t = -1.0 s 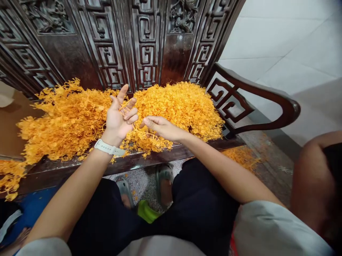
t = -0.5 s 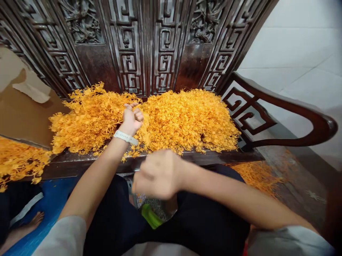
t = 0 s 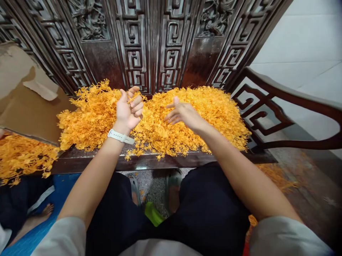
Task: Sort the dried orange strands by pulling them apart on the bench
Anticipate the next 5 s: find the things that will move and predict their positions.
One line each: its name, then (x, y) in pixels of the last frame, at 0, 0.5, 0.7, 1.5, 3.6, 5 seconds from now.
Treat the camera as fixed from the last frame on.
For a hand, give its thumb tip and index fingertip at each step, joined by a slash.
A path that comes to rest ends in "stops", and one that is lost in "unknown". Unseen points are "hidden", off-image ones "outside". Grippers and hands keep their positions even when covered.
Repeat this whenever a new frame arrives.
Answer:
orange branched flower strand: (142, 119) (135, 114) (135, 116) (145, 113) (132, 115) (151, 135)
left hand: (122, 87)/(136, 89) (120, 89)/(130, 100) (115, 90)/(127, 95) (124, 87)/(136, 108) (114, 90)/(128, 100) (156, 147)/(154, 143)
right hand: (171, 99)/(166, 110) (153, 125)/(151, 130) (172, 91)/(162, 101) (158, 103)/(164, 115) (173, 95)/(167, 103) (152, 128)/(155, 130)

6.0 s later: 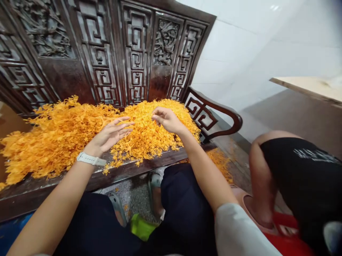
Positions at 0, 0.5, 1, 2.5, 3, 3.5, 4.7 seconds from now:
orange branched flower strand: (150, 121) (234, 160) hidden hidden hidden hidden hidden
orange branched flower strand: hidden hidden hidden (83, 114) (102, 87) (160, 83) (134, 122)
left hand: (125, 126)/(129, 119) (130, 124)/(142, 123) unknown
right hand: (150, 116)/(154, 118) (247, 144)/(244, 147) (176, 186)/(176, 188) (85, 110)/(86, 114) (113, 69)/(117, 79) (163, 59)/(165, 67) (149, 126)/(152, 125)

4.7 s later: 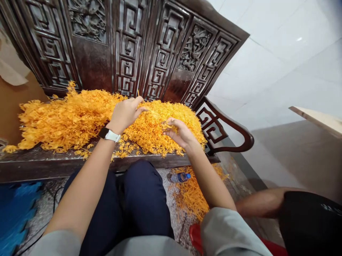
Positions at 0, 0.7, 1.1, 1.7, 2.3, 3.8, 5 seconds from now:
orange branched flower strand: (151, 116) (154, 116) (150, 121) (132, 108) (144, 114) (135, 112) (145, 128)
left hand: (144, 108)/(142, 105) (160, 124)/(152, 120) (151, 116)/(145, 119) (135, 94)/(132, 100) (143, 101)/(139, 108) (140, 94)/(135, 100) (150, 123)/(145, 127)
right hand: (168, 124)/(169, 123) (171, 112)/(153, 111) (170, 116)/(162, 129) (186, 123)/(178, 126) (152, 119)/(152, 125) (157, 137)/(163, 136) (148, 114)/(144, 121)

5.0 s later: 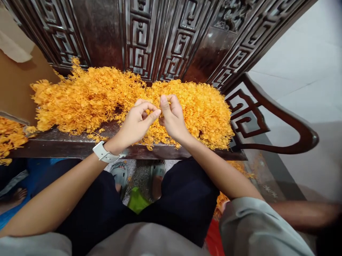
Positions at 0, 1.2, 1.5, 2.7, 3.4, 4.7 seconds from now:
orange branched flower strand: (156, 117) (166, 129) (155, 126) (138, 136) hidden (142, 129)
left hand: (164, 110)/(157, 116) (173, 118)/(169, 124) (161, 112)/(154, 118) (150, 111)/(145, 115) unknown
right hand: (160, 98)/(155, 106) (179, 93)/(175, 111) (223, 89)/(218, 106) (164, 113)/(164, 100) (191, 160)/(189, 163) (267, 93)/(224, 97)

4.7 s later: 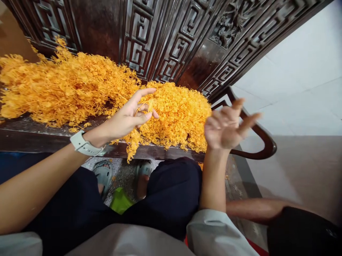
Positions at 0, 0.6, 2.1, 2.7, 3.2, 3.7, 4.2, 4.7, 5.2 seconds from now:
orange branched flower strand: (136, 127) (146, 125) (131, 124) (132, 122) (138, 120) (128, 113) (145, 124) (154, 135) (150, 138)
left hand: (154, 116)/(156, 94) (161, 112)/(159, 114) (155, 103)/(141, 113) (144, 76)/(146, 83) (152, 90)/(149, 90) (141, 68)/(139, 73) (165, 97)/(161, 95) (182, 106)/(172, 113) (167, 100)/(164, 108)
right hand: (254, 105)/(216, 104) (173, 111)/(169, 117) (184, 106)/(186, 104) (175, 94)/(161, 105) (165, 124)/(164, 132) unknown

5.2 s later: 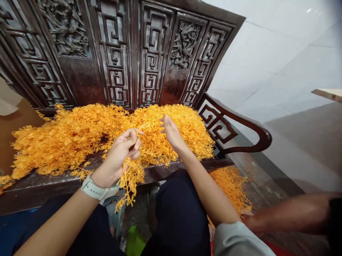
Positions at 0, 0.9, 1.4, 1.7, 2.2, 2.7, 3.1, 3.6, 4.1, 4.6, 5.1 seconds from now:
orange branched flower strand: (132, 165) (135, 153) (147, 133) (155, 134) (212, 152) (180, 152) (150, 142) (134, 120) (140, 123) (140, 143) (136, 122)
left hand: (139, 130)/(139, 137) (146, 115)/(146, 120) (148, 111)/(148, 113) (155, 120)/(151, 118) (209, 160)/(202, 152) (188, 141)/(176, 143) (145, 126)/(143, 133) (125, 106)/(119, 121) (135, 117)/(132, 126) (137, 128)/(136, 136) (128, 116)/(129, 124)
right hand: (164, 117)/(155, 113) (172, 122)/(161, 131) (178, 121)/(174, 124) (191, 124)/(188, 129) (260, 151)/(256, 156) (215, 140)/(202, 141) (158, 149)/(156, 157) (146, 151)/(143, 148) (163, 132)/(158, 130) (146, 172)/(139, 175) (162, 136)/(160, 131)

